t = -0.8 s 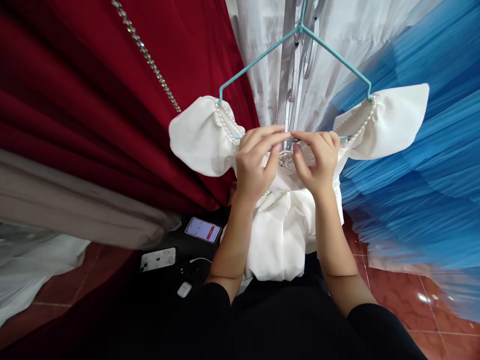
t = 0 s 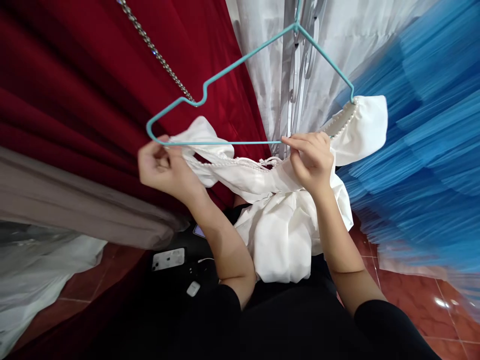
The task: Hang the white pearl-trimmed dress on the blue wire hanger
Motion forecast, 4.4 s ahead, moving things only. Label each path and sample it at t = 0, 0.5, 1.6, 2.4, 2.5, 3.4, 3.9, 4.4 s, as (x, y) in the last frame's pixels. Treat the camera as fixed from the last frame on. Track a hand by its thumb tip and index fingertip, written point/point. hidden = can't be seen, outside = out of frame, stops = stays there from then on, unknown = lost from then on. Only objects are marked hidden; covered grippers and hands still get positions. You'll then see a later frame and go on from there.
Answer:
white pearl-trimmed dress: (279, 205) (286, 211) (292, 209) (277, 209) stops
blue wire hanger: (285, 88) (291, 86) (297, 86) (299, 89) (296, 88) (303, 88) stops
left hand: (174, 140)/(171, 139) (281, 147)/(285, 148) (281, 143)/(291, 144) (170, 158)/(163, 149) (154, 145)/(144, 127) (163, 100)/(172, 79) (178, 102)/(181, 80) (173, 101)/(173, 86)
right hand: (296, 149)/(280, 142) (291, 150)/(279, 142) (379, 150)/(381, 146) (312, 145)/(301, 141) stops

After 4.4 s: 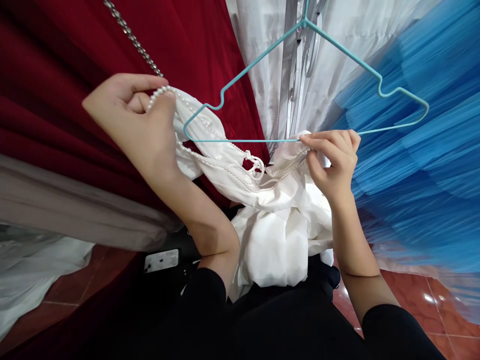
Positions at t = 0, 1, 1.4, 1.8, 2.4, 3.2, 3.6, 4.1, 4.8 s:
white pearl-trimmed dress: (276, 212) (285, 208) (286, 204) (290, 207) (282, 206) (276, 202) (279, 206) (288, 207) (290, 207)
blue wire hanger: (305, 86) (302, 86) (290, 87) (289, 86) (292, 85) (296, 84) (296, 84) (288, 84) (286, 87)
left hand: (165, 96)/(165, 79) (254, 125)/(265, 147) (241, 121)/(252, 149) (244, 123)/(255, 149) (246, 148)/(257, 149) (146, 126)/(143, 110) (234, 136)/(220, 140) (240, 130)/(248, 132) (242, 133)/(249, 134)
right hand: (312, 148)/(298, 141) (320, 151)/(312, 140) (419, 118)/(438, 113) (372, 106)/(394, 63) (297, 147)/(285, 140) (299, 149)/(283, 141) (293, 149)/(280, 139) (352, 117)/(383, 88) (374, 145)/(377, 144)

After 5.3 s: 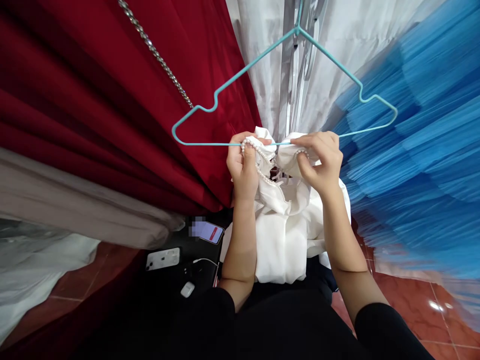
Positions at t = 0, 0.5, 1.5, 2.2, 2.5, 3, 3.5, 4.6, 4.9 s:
white pearl-trimmed dress: (283, 210) (275, 211) (279, 206) (286, 203) (286, 203) (285, 203) (281, 206) stops
left hand: (251, 139)/(256, 138) (152, 139)/(144, 122) (260, 133)/(273, 136) (244, 135)/(253, 152) (243, 132)/(250, 149) (242, 131)/(250, 148) (244, 133)/(258, 145) (162, 129)/(155, 124) (241, 145)/(237, 136)
right hand: (304, 151)/(292, 143) (313, 150)/(297, 143) (306, 150)/(292, 141) (423, 116)/(445, 104) (410, 116)/(420, 106) (373, 99)/(388, 90) (289, 147)/(280, 146) (290, 144)/(281, 145) (287, 143)/(279, 143)

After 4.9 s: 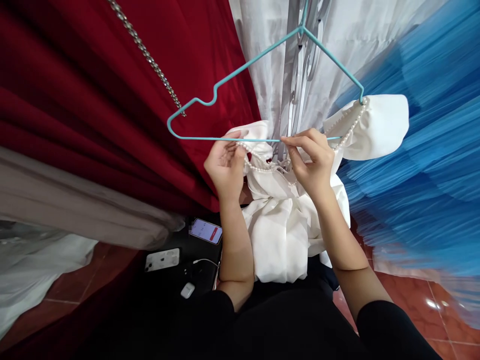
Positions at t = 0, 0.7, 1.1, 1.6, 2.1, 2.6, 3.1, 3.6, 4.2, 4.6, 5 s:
white pearl-trimmed dress: (281, 205) (284, 208) (289, 205) (290, 209) (284, 209) (272, 211) (280, 210) (286, 209) (285, 205) stops
blue wire hanger: (293, 88) (286, 87) (278, 85) (296, 89) (299, 90) (303, 89) (305, 88) (304, 91) (292, 89) stops
left hand: (244, 145)/(240, 136) (254, 146)/(258, 144) (246, 140)/(246, 139) (260, 142)/(259, 141) (254, 151)/(252, 148) (166, 111)/(152, 105) (264, 117)/(266, 131) (267, 139)/(268, 150) (263, 141)/(257, 154) (263, 142)/(259, 154) (250, 147)/(264, 151)
right hand: (290, 143)/(282, 143) (322, 131)/(325, 116) (389, 101)/(386, 91) (314, 165)/(313, 165) (311, 147)/(311, 143) (311, 147)/(305, 144) (311, 148)/(305, 144) (322, 159)/(312, 149) (407, 100)/(418, 84) (307, 133)/(305, 127) (297, 151)/(285, 144)

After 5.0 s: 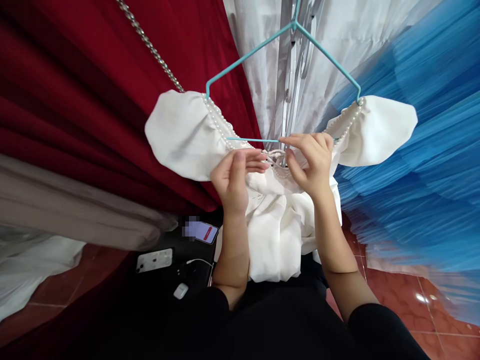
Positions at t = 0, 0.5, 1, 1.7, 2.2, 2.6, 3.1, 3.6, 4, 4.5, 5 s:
blue wire hanger: (288, 86) (294, 82) (294, 83) (279, 82) (279, 82) (268, 89) (269, 81) (284, 83) (300, 83) stops
left hand: (242, 144)/(258, 149) (206, 115)/(194, 90) unknown
right hand: (291, 150)/(280, 142) (294, 147)/(285, 141) (300, 145)/(287, 139) (291, 146)/(276, 137) (303, 149)/(298, 133) (337, 130)/(343, 127) (379, 136)/(379, 131) (304, 150)/(303, 148) (313, 144)/(313, 147) (319, 150)/(318, 152) (315, 150)/(315, 152)

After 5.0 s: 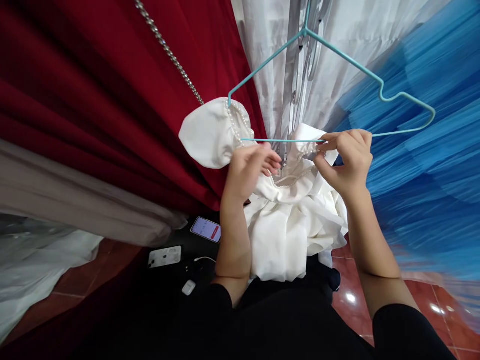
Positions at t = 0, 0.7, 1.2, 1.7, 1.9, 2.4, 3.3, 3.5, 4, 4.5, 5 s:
blue wire hanger: (306, 88) (296, 89) (295, 90) (293, 89) (293, 89) (294, 90) (300, 87) (303, 87) (298, 84) (302, 87) (298, 87)
left hand: (268, 135)/(277, 154) (257, 137)/(265, 146) (258, 139)/(267, 148) (259, 139)/(267, 147) (260, 140)/(268, 148) (256, 138)/(269, 142) (180, 119)/(182, 109) (185, 114)/(186, 107) (205, 146)/(202, 138) (273, 145)/(276, 140) (272, 145)/(282, 143)
right hand: (321, 152)/(321, 153) (378, 149)/(385, 154) (435, 110)/(445, 118) (403, 126)/(419, 127) (371, 105)/(385, 112) (293, 149)/(287, 136) (305, 147)/(291, 140) (306, 147)/(292, 141) (298, 150)/(286, 138) (298, 154)/(290, 138) (390, 100)/(384, 87)

